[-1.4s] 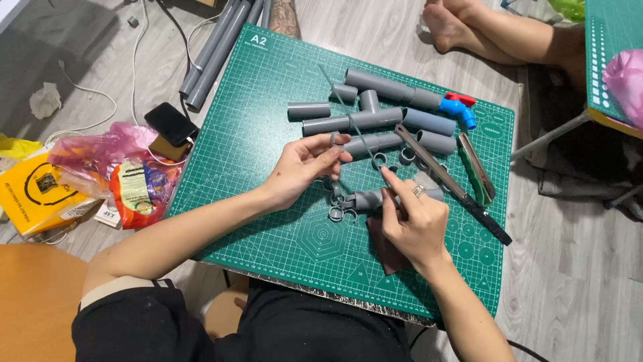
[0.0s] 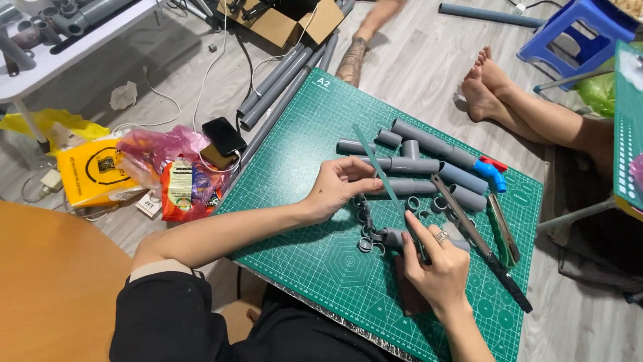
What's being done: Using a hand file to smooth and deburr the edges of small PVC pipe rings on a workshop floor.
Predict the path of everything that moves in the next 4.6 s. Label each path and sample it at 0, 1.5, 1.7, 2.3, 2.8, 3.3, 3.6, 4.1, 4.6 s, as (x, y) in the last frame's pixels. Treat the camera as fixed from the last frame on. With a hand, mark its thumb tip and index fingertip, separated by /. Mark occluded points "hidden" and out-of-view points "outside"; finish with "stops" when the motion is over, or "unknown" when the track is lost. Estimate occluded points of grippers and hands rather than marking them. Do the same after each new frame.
teal hacksaw blade: (390, 191) (391, 191) (392, 191) (390, 192) (388, 191) (389, 193) (389, 192) (393, 192) (404, 187)
right hand: (408, 234)/(409, 212) (410, 240)/(408, 216) (411, 240)/(409, 216) (409, 239)/(406, 217) (414, 241)/(410, 215) (414, 240)/(411, 214) (414, 239)/(410, 214) (414, 228)/(405, 213) (419, 227)/(418, 212)

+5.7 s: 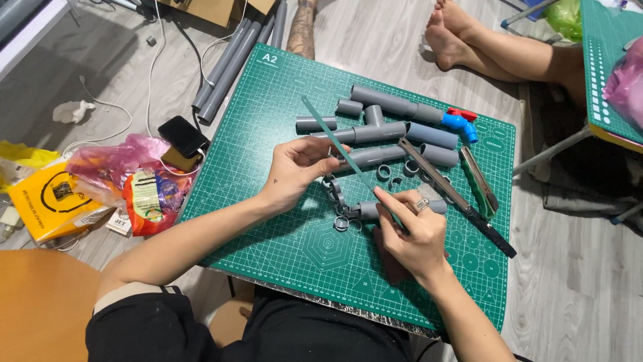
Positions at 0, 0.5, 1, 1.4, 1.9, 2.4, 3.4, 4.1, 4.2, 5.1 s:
teal hacksaw blade: (354, 164) (351, 163) (351, 162) (348, 163) (366, 163) (355, 162) (346, 159) (344, 160) (341, 161) (334, 164)
small gray PVC ring: (331, 153) (333, 150) (333, 150) (331, 154) (339, 166) (337, 152) (333, 157) (334, 160) (333, 163) (335, 172)
left hand: (340, 161)/(337, 143) (337, 157)/(333, 122) (340, 157)/(332, 123) (339, 160)/(329, 124) (343, 172)/(331, 119) (345, 161)/(339, 137) (341, 168)/(329, 122) (338, 169)/(328, 129) (337, 173)/(329, 130) (339, 180)/(333, 134)
right hand: (382, 201)/(372, 189) (384, 201)/(373, 190) (384, 198)/(373, 189) (381, 197)/(369, 186) (393, 188)/(382, 178) (381, 198)/(375, 184) (384, 192)/(371, 183) (386, 194)/(381, 178) stops

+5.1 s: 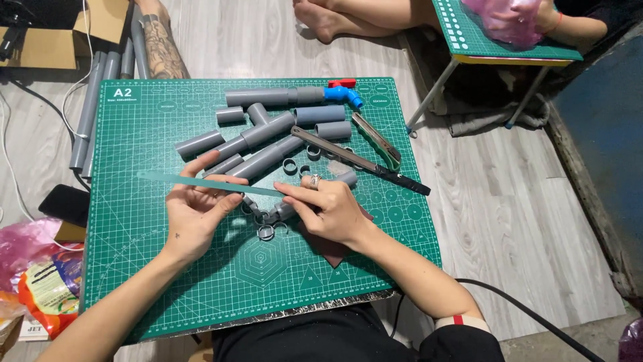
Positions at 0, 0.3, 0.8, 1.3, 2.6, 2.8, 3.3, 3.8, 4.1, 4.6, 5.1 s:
teal hacksaw blade: (221, 186) (223, 186) (229, 184) (236, 186) (229, 188) (227, 188) (230, 187) (243, 177) (234, 186) (230, 188) (234, 191)
small gray PVC ring: (233, 191) (232, 190) (238, 188) (230, 184) (241, 192) (240, 191) (240, 190) (202, 172) (229, 184) (233, 193) (235, 195)
left hand: (239, 197)/(215, 153) (238, 198)/(210, 147) (248, 195)/(224, 150) (239, 192)/(215, 149) (248, 196)/(232, 161) (247, 195)/(233, 161) (247, 194)/(234, 161) (211, 176)/(191, 146) (234, 189)/(213, 150) (239, 198)/(221, 159) (245, 202)/(227, 161)

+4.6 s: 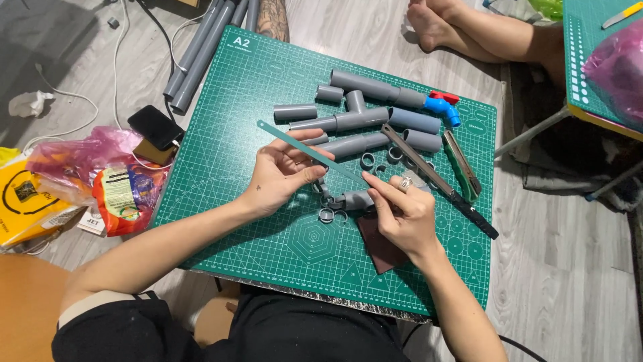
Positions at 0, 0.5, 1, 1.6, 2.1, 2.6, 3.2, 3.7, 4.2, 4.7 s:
teal hacksaw blade: (323, 160) (326, 164) (323, 164) (326, 158) (324, 159) (321, 160) (320, 160) (348, 143) (336, 158) (328, 162)
small gray PVC ring: (321, 165) (322, 167) (322, 168) (321, 157) (325, 165) (326, 169) (324, 168) (291, 134) (312, 148) (318, 153)
left hand: (326, 172)/(321, 130) (330, 177)/(326, 133) (328, 176)/(326, 135) (326, 165)/(318, 120) (330, 173)/(329, 134) (332, 175)/(331, 137) (329, 172)/(324, 129) (299, 134)/(286, 99) (325, 159)/(319, 133) (324, 162)/(325, 134)
right hand: (371, 186)/(361, 175) (369, 188)/(360, 180) (367, 189)/(357, 178) (371, 186)/(361, 175) (369, 186)/(360, 176) (368, 188)/(358, 176) (369, 187)/(360, 177) (390, 175)/(380, 164) (375, 185)/(366, 175) (368, 188)/(358, 178)

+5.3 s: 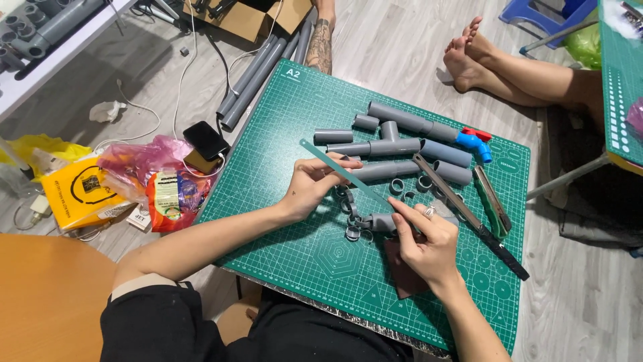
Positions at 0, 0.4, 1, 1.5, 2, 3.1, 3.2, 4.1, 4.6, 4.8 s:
left hand: (351, 171)/(358, 160) (352, 173)/(356, 162) (351, 172)/(353, 155) (352, 172)/(354, 156) (351, 170)/(356, 155) (352, 168)/(352, 150) (353, 169)/(353, 149) (361, 186)/(354, 161) stops

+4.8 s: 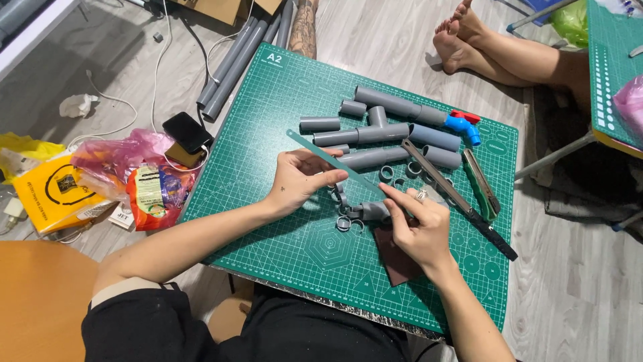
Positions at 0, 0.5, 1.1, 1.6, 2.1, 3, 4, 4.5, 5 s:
teal hacksaw blade: (350, 172) (371, 158) (347, 176) (347, 176) (344, 173) (350, 179) (348, 184) (347, 181) (342, 186)
small gray PVC ring: (338, 165) (335, 166) (339, 174) (340, 175) (336, 172) (336, 175) (339, 183) (337, 180) (335, 188)
left hand: (346, 178)/(341, 152) (348, 179)/(343, 157) (350, 183)/(350, 169) (347, 185)/(348, 173) (344, 181)/(345, 169) (346, 185)/(347, 172) (346, 192)/(347, 172) (347, 191)/(345, 175) (342, 201)/(343, 187)
right hand: (388, 198)/(380, 190) (399, 189)/(392, 176) (386, 200)/(376, 191) (385, 198)/(378, 189) (382, 198)/(375, 189) (386, 199)/(377, 190) (386, 204)/(378, 195) (383, 204)/(376, 195) (383, 212)/(376, 195)

